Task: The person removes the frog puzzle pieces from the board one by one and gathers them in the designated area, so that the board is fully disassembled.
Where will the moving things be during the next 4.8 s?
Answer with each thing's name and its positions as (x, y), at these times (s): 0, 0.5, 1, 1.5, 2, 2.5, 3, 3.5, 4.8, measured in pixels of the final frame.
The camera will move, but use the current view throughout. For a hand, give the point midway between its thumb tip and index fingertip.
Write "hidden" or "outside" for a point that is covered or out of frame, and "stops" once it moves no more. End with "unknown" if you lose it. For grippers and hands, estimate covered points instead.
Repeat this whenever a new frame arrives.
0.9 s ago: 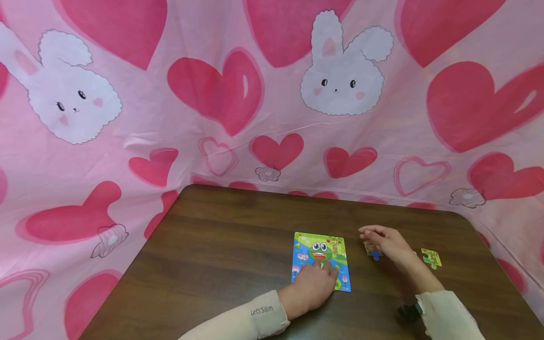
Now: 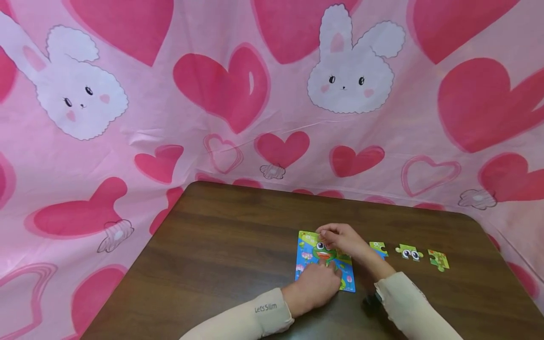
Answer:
blue puzzle piece with pink lotus: (306, 255) (306, 255) (306, 255) (306, 255) (305, 255) (306, 255) (307, 254) (312, 249) (358, 242)
right hand: (320, 234) (311, 235) (309, 237) (305, 239) (306, 244) (306, 248) (305, 248) (309, 240) (355, 236)

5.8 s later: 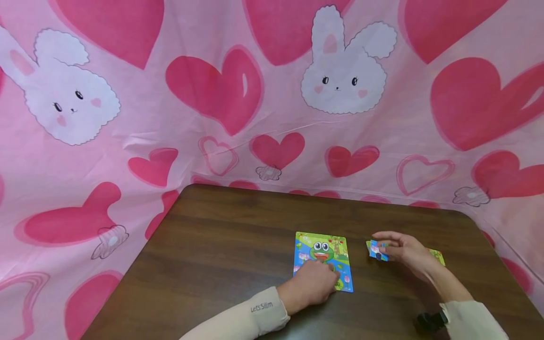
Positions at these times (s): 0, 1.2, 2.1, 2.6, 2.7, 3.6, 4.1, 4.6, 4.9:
blue puzzle piece with pink lotus: (379, 250) (384, 272) stops
right hand: (378, 244) (380, 262) (386, 257) (379, 244) (376, 243) (348, 236) (335, 235) (321, 237) (316, 239)

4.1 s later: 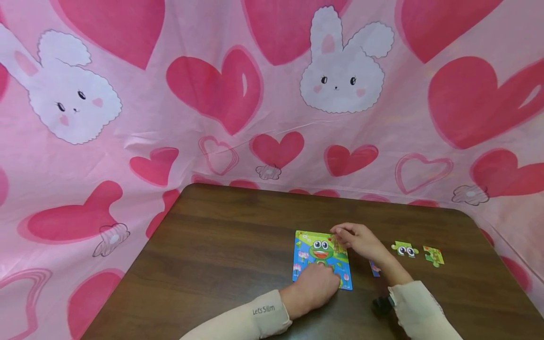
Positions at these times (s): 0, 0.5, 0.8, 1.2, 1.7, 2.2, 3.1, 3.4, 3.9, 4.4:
right hand: (334, 233) (321, 236) (315, 237) (311, 237) (307, 238) (309, 237) stops

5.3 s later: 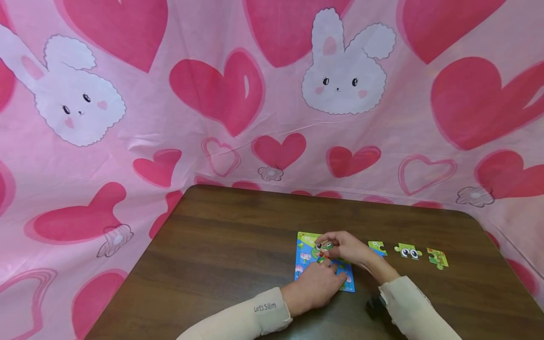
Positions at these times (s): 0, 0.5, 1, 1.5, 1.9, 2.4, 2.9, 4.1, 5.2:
frog mouth puzzle piece: (324, 251) (325, 250) (344, 244) (370, 246) (394, 252) (414, 267) (420, 275) stops
right hand: (320, 251) (322, 243) (341, 239) (365, 237) (390, 243) (412, 258) (418, 266) (428, 263) (385, 245)

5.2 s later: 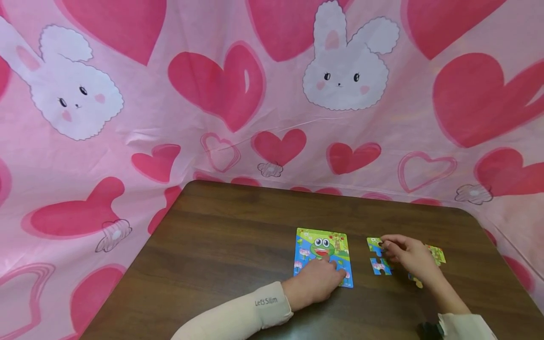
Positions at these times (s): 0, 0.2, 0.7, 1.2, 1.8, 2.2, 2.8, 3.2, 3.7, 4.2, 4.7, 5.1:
blue and green puzzle piece: (341, 257) (341, 257) (341, 257) (341, 257) (341, 257) (341, 257) (338, 257) (336, 257) (336, 257) (336, 255) (342, 248) (350, 246)
right hand: (384, 242) (370, 242) (346, 239) (334, 238) (327, 238) (326, 239) (323, 243) (332, 248) (333, 252) (333, 247) (338, 240) (347, 239)

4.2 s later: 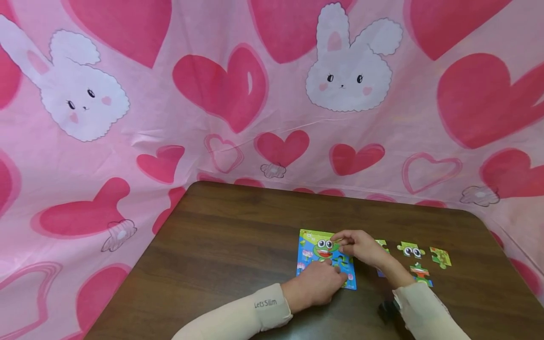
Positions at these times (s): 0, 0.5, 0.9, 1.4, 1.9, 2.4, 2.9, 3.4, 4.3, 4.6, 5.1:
blue and green puzzle piece: (339, 256) (345, 249) (353, 248) (375, 248) (402, 254) (427, 266) (452, 279) (456, 285) stops
right hand: (336, 248) (341, 242) (350, 240) (369, 239) (397, 244) (423, 256) (446, 267) (452, 276) (465, 273) stops

